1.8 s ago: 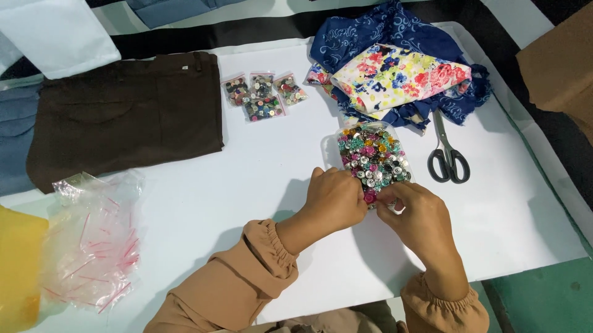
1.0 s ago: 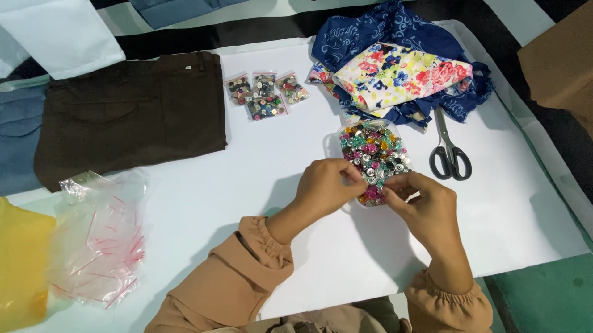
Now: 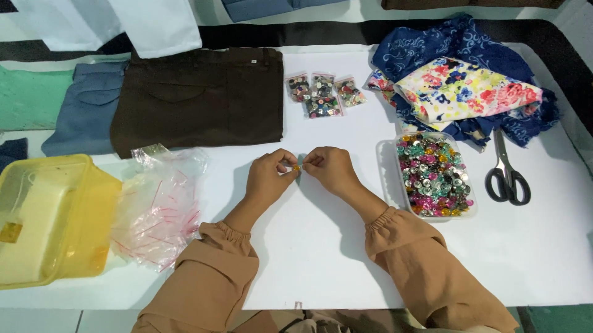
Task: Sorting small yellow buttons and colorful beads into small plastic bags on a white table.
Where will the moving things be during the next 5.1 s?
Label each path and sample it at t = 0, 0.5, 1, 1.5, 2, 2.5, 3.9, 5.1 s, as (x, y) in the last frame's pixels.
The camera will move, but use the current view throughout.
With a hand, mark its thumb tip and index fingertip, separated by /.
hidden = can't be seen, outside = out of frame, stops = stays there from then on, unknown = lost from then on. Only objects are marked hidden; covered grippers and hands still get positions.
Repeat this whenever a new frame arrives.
yellow button: (341, 173) (322, 170) (306, 168) stops
left hand: (296, 174)/(295, 165) (294, 174)/(295, 162) (352, 181)/(360, 172) (424, 153)/(431, 144) (426, 155)/(427, 151) (434, 151)/(430, 151) (299, 177)/(299, 176) (327, 175)/(328, 170)
right hand: (307, 168)/(306, 164) (306, 169)/(305, 162) (387, 164)/(383, 151) (451, 162)/(442, 148) (445, 167)/(442, 156) (449, 162)/(449, 151) (310, 176)/(308, 170) (342, 170)/(336, 159)

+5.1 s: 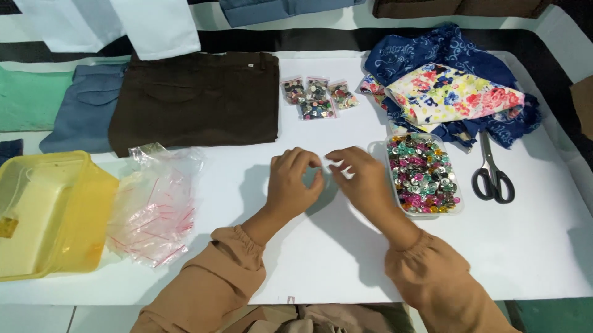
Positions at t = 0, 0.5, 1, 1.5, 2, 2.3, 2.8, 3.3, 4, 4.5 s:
yellow button: hidden hidden hidden hidden hidden (335, 177) (301, 177) (299, 177) (301, 179) (302, 181)
left hand: (317, 173)/(318, 167) (422, 158)/(428, 154) (427, 160)/(424, 157) (430, 157)/(425, 155) (396, 167)/(390, 162) (309, 188)/(306, 185) (291, 187)/(289, 182) (291, 186)/(288, 182) (346, 197)/(351, 190) (428, 212)/(433, 213)
right hand: (332, 168)/(326, 157) (448, 149)/(445, 138) (438, 154)/(435, 143) (437, 155)/(436, 142) (421, 146)/(420, 136) (335, 181)/(329, 172) (305, 187)/(300, 172) (304, 186)/(298, 166) (355, 196)/(350, 184) (452, 211)/(449, 204)

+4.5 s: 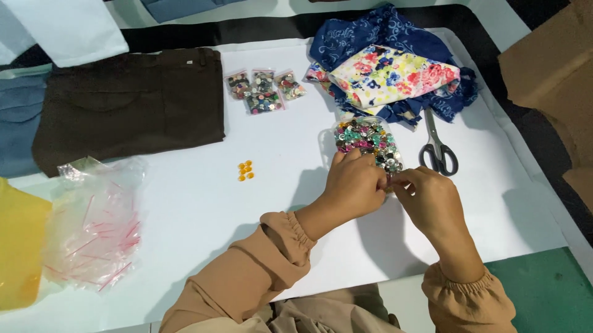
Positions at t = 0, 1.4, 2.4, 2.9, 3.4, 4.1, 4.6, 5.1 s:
yellow button: hidden hidden (279, 178) (253, 178) stops
left hand: (376, 190)/(380, 191) (380, 192)/(379, 191) (255, 190)/(247, 186) (246, 189)/(241, 186) (240, 187)/(236, 186) (96, 238)/(85, 231) (84, 265)/(67, 239) (94, 253)/(77, 237)
right hand: (398, 187)/(395, 180) (392, 195)/(386, 183) (283, 184)/(276, 174) (260, 185)/(252, 174) (258, 184)/(250, 171) (161, 220)/(151, 215) (103, 243)/(89, 236) (89, 236)/(82, 235)

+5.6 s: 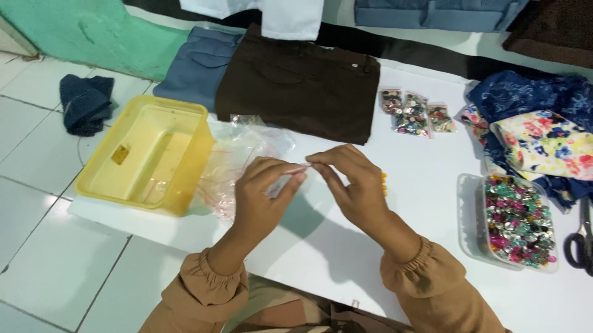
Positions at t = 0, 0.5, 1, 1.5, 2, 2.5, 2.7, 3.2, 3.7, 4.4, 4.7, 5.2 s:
small clear zip bag: (296, 173) (374, 161) (373, 175) (369, 178) (355, 158) (360, 162) (360, 163) (361, 164) (367, 174) (365, 168) stops
left hand: (306, 175)/(304, 169) (375, 161)/(373, 161) (370, 173)/(368, 177) (376, 192)/(383, 164) (376, 168)/(361, 144) (380, 175)/(366, 149) (382, 176)/(368, 150) (382, 177)/(368, 152) (390, 190)/(379, 163) (384, 180)/(372, 156) stops
right hand: (314, 164)/(307, 160) (396, 154)/(394, 148) (378, 177)/(375, 169) (376, 183)/(382, 176) (387, 191)/(387, 184) (384, 195)/(380, 186) (378, 196)/(374, 187) (376, 195)/(376, 186) (382, 173)/(385, 163) (385, 190)/(383, 181) (382, 188)/(381, 178) (379, 191)/(381, 181)

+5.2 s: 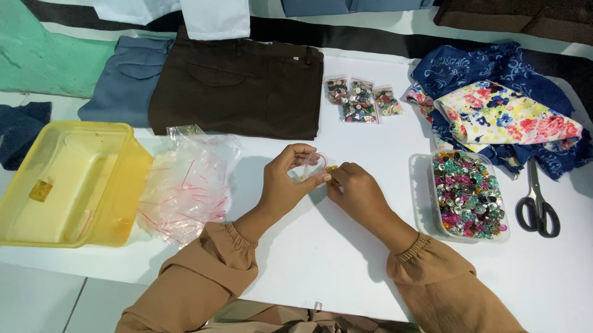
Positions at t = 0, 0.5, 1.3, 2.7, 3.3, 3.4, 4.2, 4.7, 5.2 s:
right hand: (331, 186)/(332, 176) (327, 170)/(326, 160) (338, 179)/(335, 169) (326, 166)/(325, 152) (331, 179)/(331, 154) (331, 178)/(331, 155) (335, 171)/(334, 161) (323, 164)/(323, 151) (329, 170)/(329, 163)

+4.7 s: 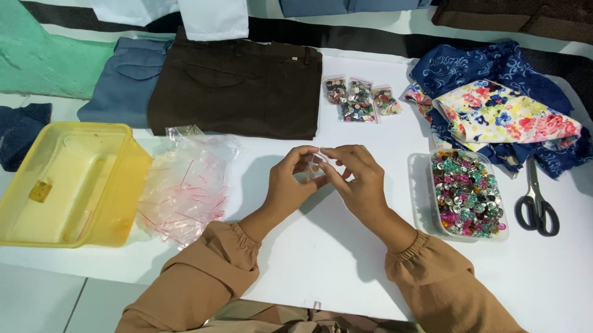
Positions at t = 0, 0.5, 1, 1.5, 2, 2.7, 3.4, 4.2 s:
small clear zip bag: (313, 168) (314, 170) (328, 175) (305, 186) (129, 212) (102, 220) hidden hidden
left hand: (332, 179)/(318, 153) (329, 185)/(318, 151) (336, 195)/(331, 175) (319, 209)/(312, 189) (116, 206)/(103, 201) (23, 234)/(30, 219) (69, 230)/(80, 226) (233, 169)/(243, 164)
right hand: (322, 163)/(322, 150) (328, 169)/(328, 162) (338, 160)/(340, 146) (318, 170)/(319, 150) (136, 233)/(133, 185) (102, 210)/(92, 214) (100, 222)/(105, 218) (263, 185)/(262, 180)

